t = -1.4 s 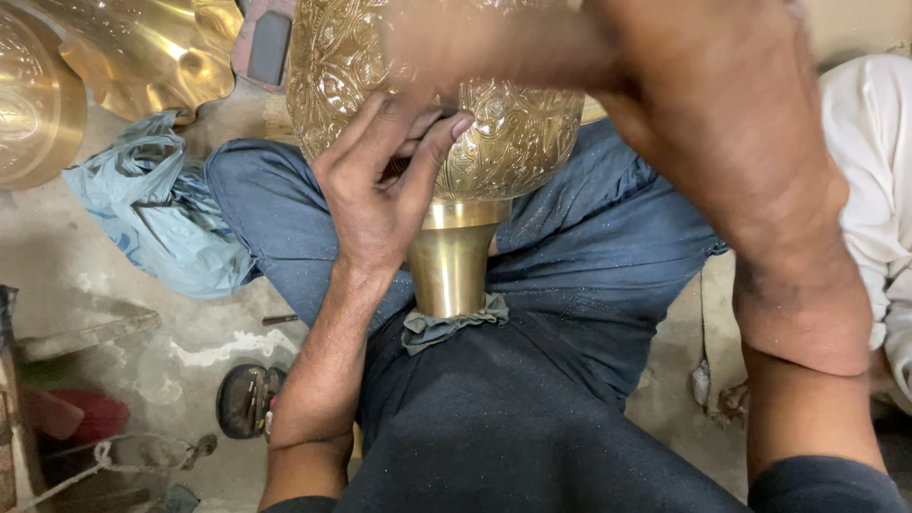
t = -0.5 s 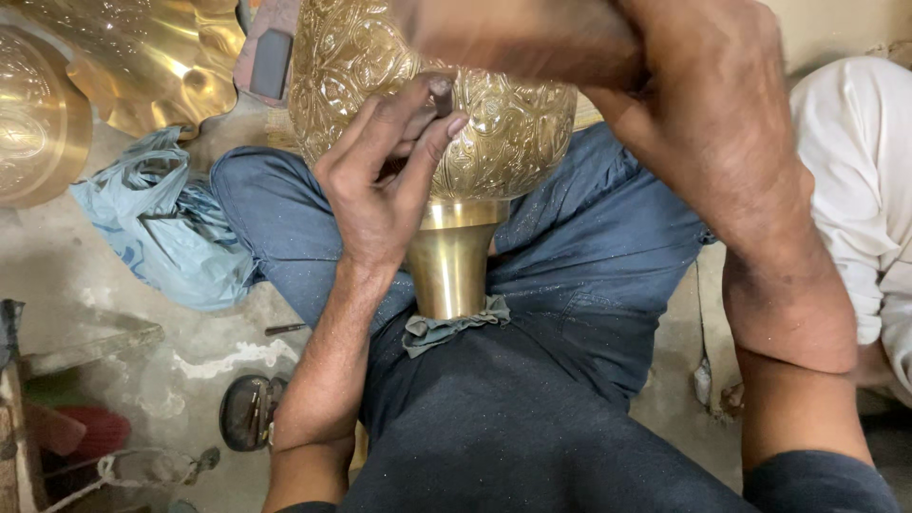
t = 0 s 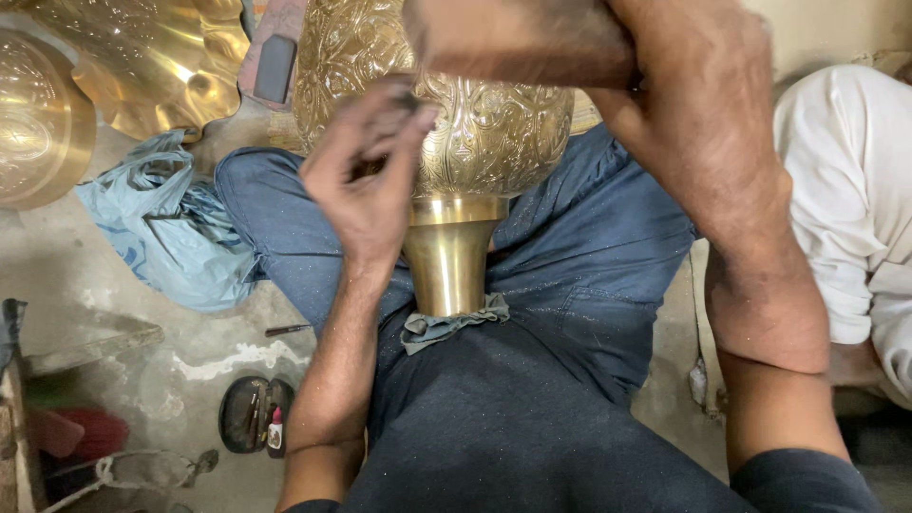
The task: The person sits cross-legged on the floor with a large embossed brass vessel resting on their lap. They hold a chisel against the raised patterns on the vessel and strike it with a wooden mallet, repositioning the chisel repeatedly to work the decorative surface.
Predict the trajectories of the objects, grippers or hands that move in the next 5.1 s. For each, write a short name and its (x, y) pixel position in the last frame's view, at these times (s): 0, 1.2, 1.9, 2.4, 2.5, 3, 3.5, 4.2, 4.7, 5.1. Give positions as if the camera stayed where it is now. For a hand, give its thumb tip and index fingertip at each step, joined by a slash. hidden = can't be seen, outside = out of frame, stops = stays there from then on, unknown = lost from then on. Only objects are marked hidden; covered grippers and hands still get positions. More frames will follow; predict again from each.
small dark metal chisel: (406, 104) (487, 141) (484, 145) (485, 141) (492, 132) (495, 128) stops
wooden block mallet: (584, 43) (597, 122) (593, 141) (595, 139) (634, 126) (656, 115) (640, 115) (642, 110) (645, 110) (631, 111)
left hand: (423, 116)/(399, 88) (480, 165)/(494, 125) (482, 168)/(491, 125) (480, 165)/(491, 121) (480, 165)/(491, 121) (483, 161)/(494, 115) (485, 161)/(493, 114) (489, 157)/(494, 120) (490, 161)/(495, 116) (489, 154)/(495, 108)
right hand: (603, 77)/(609, 20) (585, 150)/(620, 94) (613, 147)/(635, 123) (627, 160)/(629, 130) (615, 143)/(651, 114) (616, 132)/(654, 94) (609, 152)/(646, 114) (599, 137)/(632, 110) (607, 125)/(644, 98) (627, 130)/(653, 101)

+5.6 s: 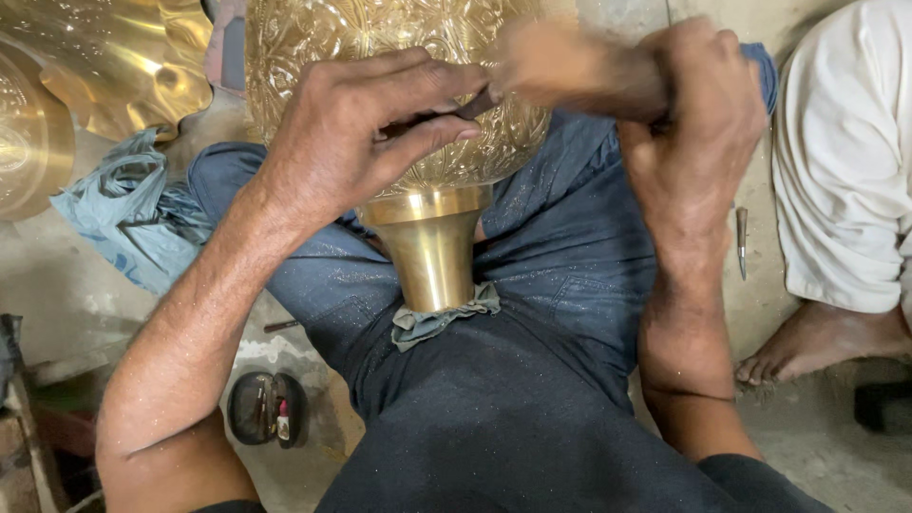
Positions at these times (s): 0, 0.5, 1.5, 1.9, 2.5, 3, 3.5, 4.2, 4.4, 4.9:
small dark metal chisel: (477, 104) (479, 105) (385, 105) (400, 123) (400, 123) (399, 122) (398, 128) hidden hidden hidden
wooden block mallet: (616, 78) (657, 72) (574, 80) (536, 1) (508, 4) (484, 7) (474, 26) (498, 43) (486, 38) (498, 66)
left hand: (466, 139)/(472, 84) (465, 142)/(475, 86) (406, 119)/(368, 89) (422, 130)/(379, 113) (418, 134)/(386, 127) (415, 135)/(388, 133) (413, 138)/(380, 130) (416, 139)/(379, 129) (411, 146)/(375, 135) (414, 147)/(388, 142)
right hand: (625, 97)/(647, 65) (611, 66)/(663, 44) (595, 119)/(611, 77) outside unknown

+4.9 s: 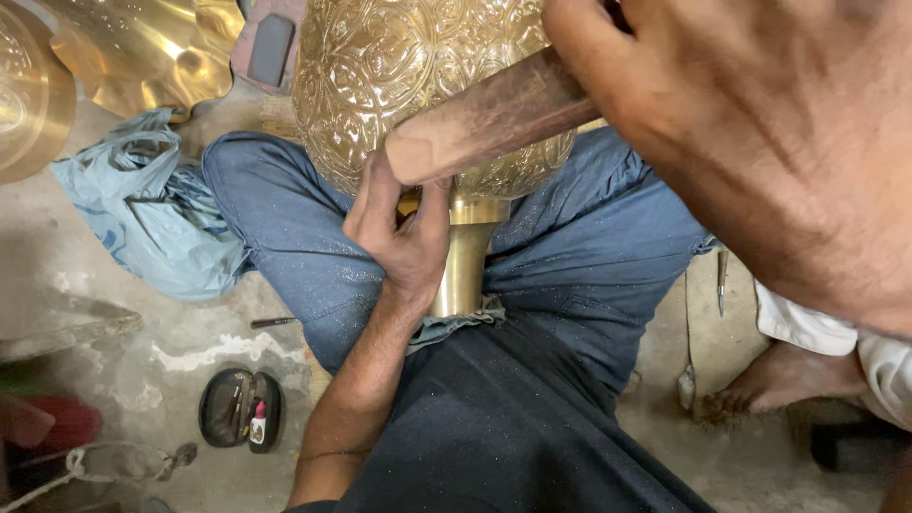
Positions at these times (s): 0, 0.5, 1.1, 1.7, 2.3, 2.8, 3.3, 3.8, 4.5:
small dark metal chisel: hidden hidden hidden hidden hidden (516, 66) (496, 60) (497, 61) outside
wooden block mallet: (549, 93) (544, 86) (551, 89) (550, 81) (526, 103) (562, 81) (632, 34) (628, 42) (640, 39)
left hand: (439, 159)/(416, 151) (437, 158)/(411, 148) (437, 161)/(412, 146) (429, 166)/(407, 156) (414, 165)/(392, 153) (511, 98)/(512, 45) (493, 96)/(494, 39) (493, 101)/(492, 44) outside
right hand: (608, 104)/(580, 18) (615, 43)/(603, 15) (607, 50)/outside (605, 63)/(612, 40) (584, 66)/(581, 46) (562, 109)/(586, 61) (626, 68)/(657, 22) (620, 71)/(661, 26) outside

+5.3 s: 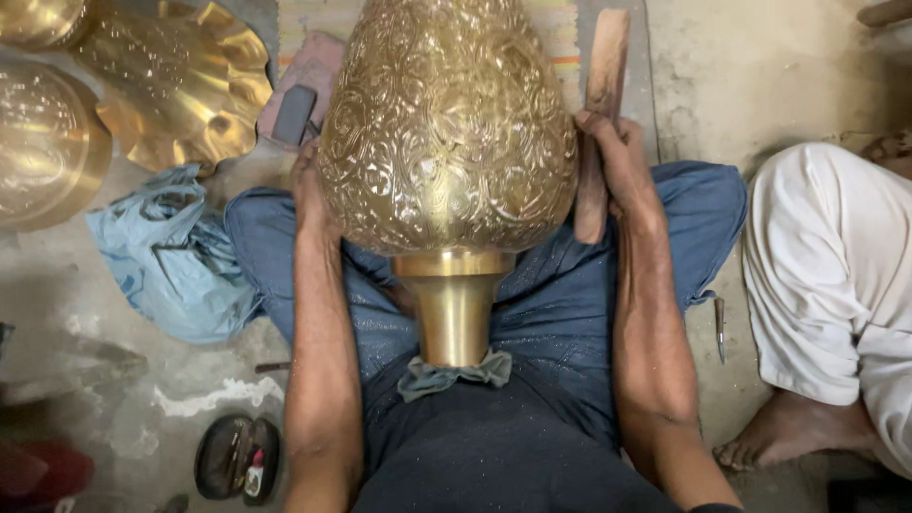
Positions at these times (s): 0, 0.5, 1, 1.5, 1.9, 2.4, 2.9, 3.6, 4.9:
small dark metal chisel: (301, 97) (293, 124) (458, 106) (462, 102) (466, 107) stops
wooden block mallet: (600, 125) (609, 136) (579, 88) outside (597, 36) (591, 42) (599, 37) stops
left hand: (314, 89)/(336, 76) (301, 74)/(305, 84) (475, 133)/(458, 89) (474, 133)/(461, 93) (476, 129)/(463, 88) (472, 128)/(459, 87) (475, 131)/(464, 90) (475, 131)/(463, 85) (474, 137)/(462, 92)
right hand: (564, 72)/(546, 100) (572, 85)/(563, 109) (584, 107)/(588, 61) (588, 28)/outside (600, 49)/(614, 12) (594, 51)/(622, 22) (617, 55)/(609, 14) (619, 50)/(634, 16) (608, 55)/(627, 21)

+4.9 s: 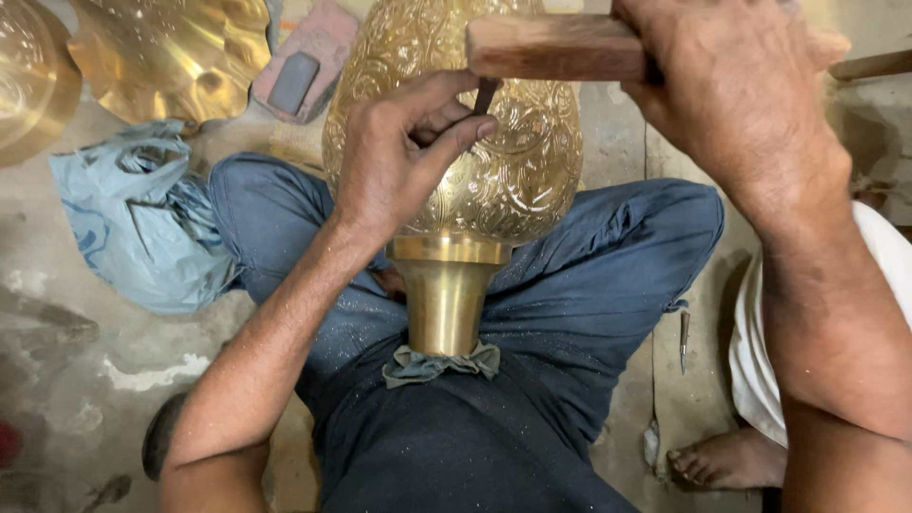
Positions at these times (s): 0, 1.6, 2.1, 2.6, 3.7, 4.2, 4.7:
small dark metal chisel: (484, 100) (454, 112) (451, 111) (456, 112) (464, 122) stops
wooden block mallet: (620, 48) (576, 16) (581, 18) (587, 20) (581, 52) (582, 50) (617, 32)
left hand: (486, 128)/(480, 81) (470, 129)/(447, 92) (469, 131)/(445, 92) (469, 133)/(448, 92) (472, 139)/(458, 98) (474, 140)/(461, 101) (474, 142)/(467, 103)
right hand: (625, 66)/(648, 34) (609, 23)/outside unknown

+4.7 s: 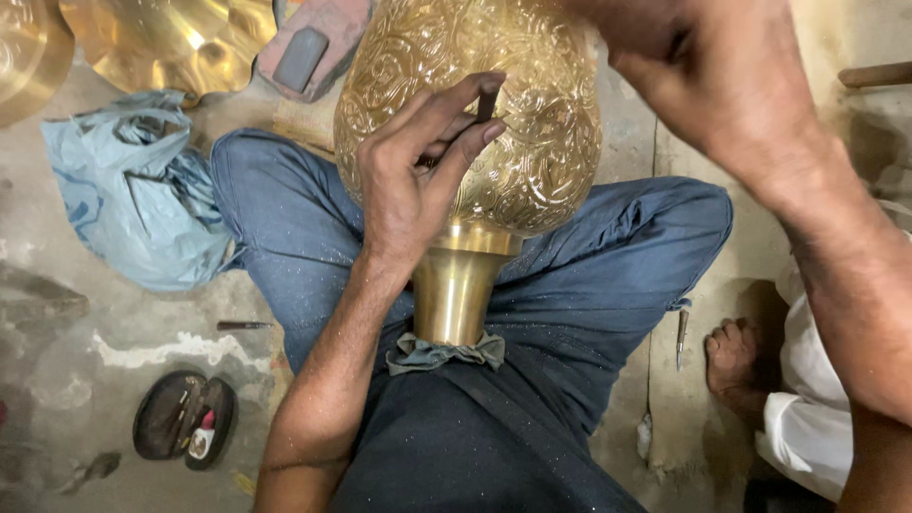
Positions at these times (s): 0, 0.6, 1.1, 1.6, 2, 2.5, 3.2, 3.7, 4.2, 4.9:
small dark metal chisel: (486, 105) (486, 113) (494, 107) (493, 109) (491, 117) (491, 116) (491, 119) stops
wooden block mallet: (641, 21) (616, 60) (630, 63) (677, 60) (620, 99) (620, 101) (616, 111) (619, 114) (613, 118) (609, 128)
left hand: (488, 129)/(484, 87) (493, 133)/(486, 86) (494, 137)/(492, 86) (493, 138)/(490, 86) (494, 137)/(491, 79) (494, 138)/(494, 83) (493, 143)/(499, 93) (494, 142)/(501, 89) (490, 144)/(495, 93) (490, 145)/(502, 96)
right hand: (621, 61)/(637, 38) (620, 80)/(642, 33) (622, 89)/(645, 57) (622, 107)/(646, 77) (626, 111)/(652, 84) (619, 110)/(650, 79) (619, 118)/(652, 100) (636, 125)/(658, 106) (628, 126)/(652, 102) (625, 141)/(651, 112)

